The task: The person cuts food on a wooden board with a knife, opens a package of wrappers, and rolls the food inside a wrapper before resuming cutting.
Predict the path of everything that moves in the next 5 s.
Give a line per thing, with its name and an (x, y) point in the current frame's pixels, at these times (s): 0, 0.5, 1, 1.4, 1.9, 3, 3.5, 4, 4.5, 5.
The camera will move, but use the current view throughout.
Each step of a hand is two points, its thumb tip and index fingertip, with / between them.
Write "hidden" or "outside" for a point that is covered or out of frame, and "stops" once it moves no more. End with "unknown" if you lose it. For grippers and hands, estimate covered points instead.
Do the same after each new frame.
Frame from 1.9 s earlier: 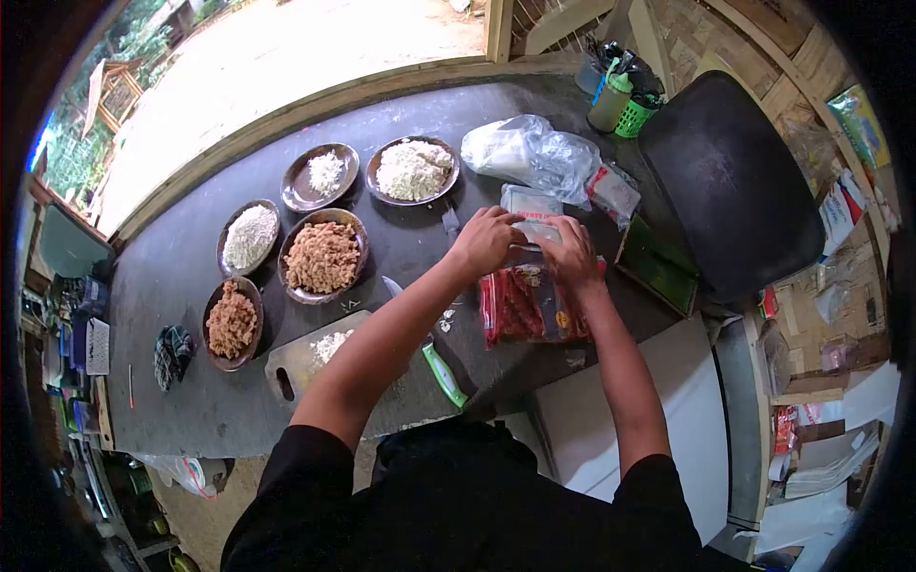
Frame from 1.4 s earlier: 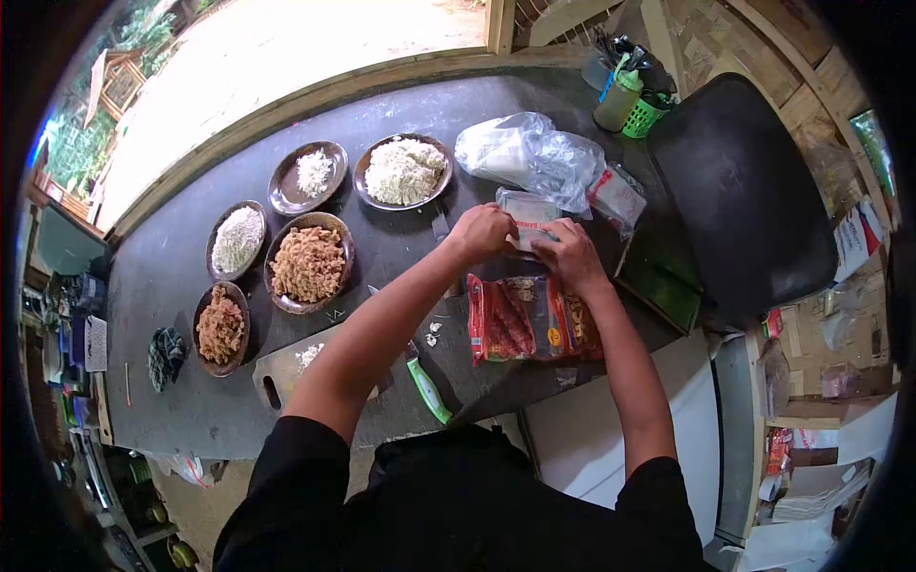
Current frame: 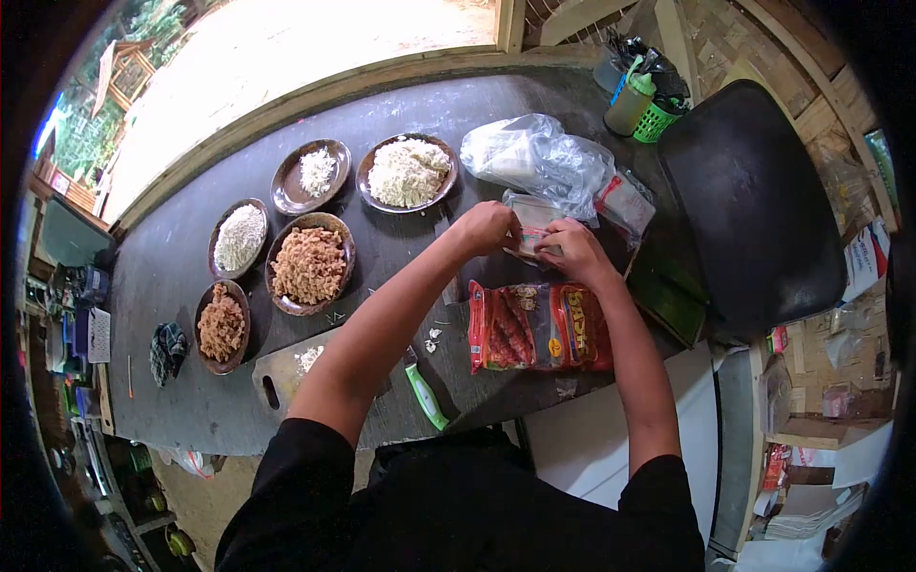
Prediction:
pale wrapper sheets: (527, 247) (529, 248) (488, 290) (311, 401) (295, 412) stops
left hand: (510, 249)/(514, 243) (524, 233)/(521, 228) (462, 267)/(458, 258) (296, 388)/(297, 375) (279, 395)/(277, 386) (280, 386)/(281, 379) (281, 389)/(279, 385) (277, 391)/(273, 390) (281, 408)/(278, 400) (286, 392)/(283, 389)
right hand: (541, 256)/(538, 247) (538, 244)/(538, 235) (507, 282)/(511, 269) (313, 384)/(313, 371) (296, 386)/(293, 382) (300, 386)/(303, 387) (305, 381)/(302, 378) (303, 385)/(302, 383) (306, 398)/(309, 397) (299, 395)/(298, 391)

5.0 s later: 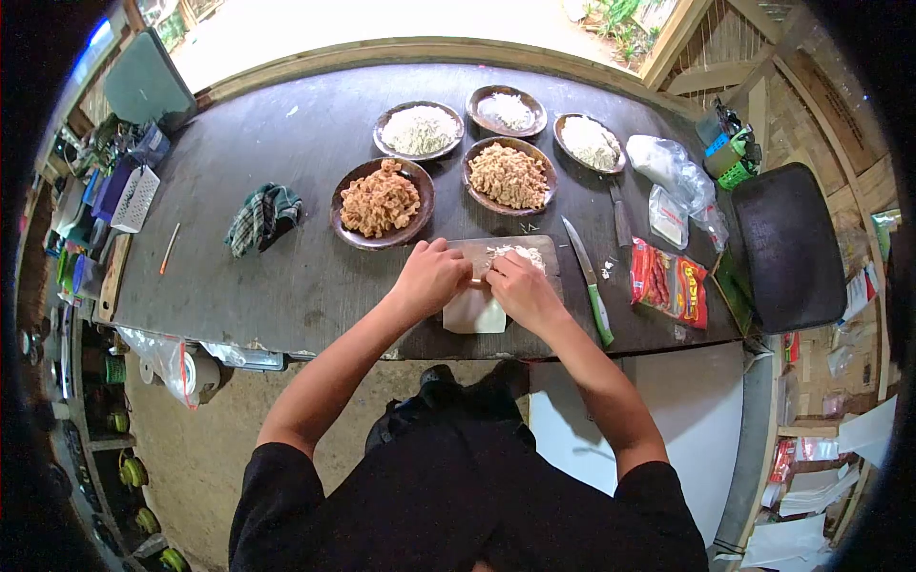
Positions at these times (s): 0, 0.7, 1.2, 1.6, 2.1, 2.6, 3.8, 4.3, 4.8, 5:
left hand: (464, 284)/(460, 279) (466, 287)/(459, 285) (459, 299)/(457, 296) (460, 296)/(456, 293) (464, 300)/(455, 296) (460, 300)/(451, 297) (464, 298)/(458, 295) (462, 305)/(465, 299) (470, 304)/(466, 300) (470, 311)/(467, 305)
right hand: (493, 284)/(491, 281) (493, 289)/(493, 287) (494, 301)/(492, 296) (498, 300)/(495, 298) (500, 304)/(498, 302) (499, 306)/(495, 301) (501, 299)/(496, 296) (502, 307)/(496, 301) stops

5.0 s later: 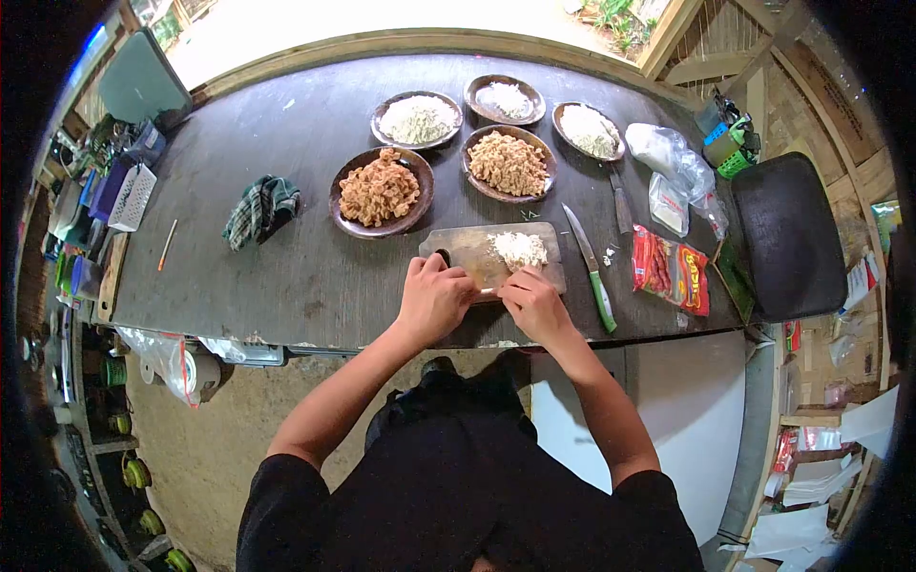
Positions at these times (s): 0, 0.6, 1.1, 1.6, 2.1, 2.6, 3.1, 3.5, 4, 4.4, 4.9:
pale wrapper sheets: (487, 293) (494, 297) (510, 291) (501, 282) (482, 260) (467, 267) stops
green-handled knife: (593, 267) (593, 267) (593, 267) (591, 262) (542, 284) (506, 301) (500, 290) (514, 300) (506, 290) (509, 301) (519, 292)
left hand: (472, 298)/(469, 293) (487, 303)/(486, 295) (508, 297)/(502, 292) (500, 285)/(493, 283) (481, 264)/(477, 259) stops
right hand: (505, 298)/(500, 292) (505, 301)/(500, 295) (572, 293)/(577, 278) (592, 290)/(594, 268) (549, 314)/(549, 283) (511, 340)/(513, 307) (504, 329)/(506, 292) (519, 337)/(521, 302) (511, 327)/(513, 290) (513, 340)/(514, 304) (522, 332)/(523, 297)

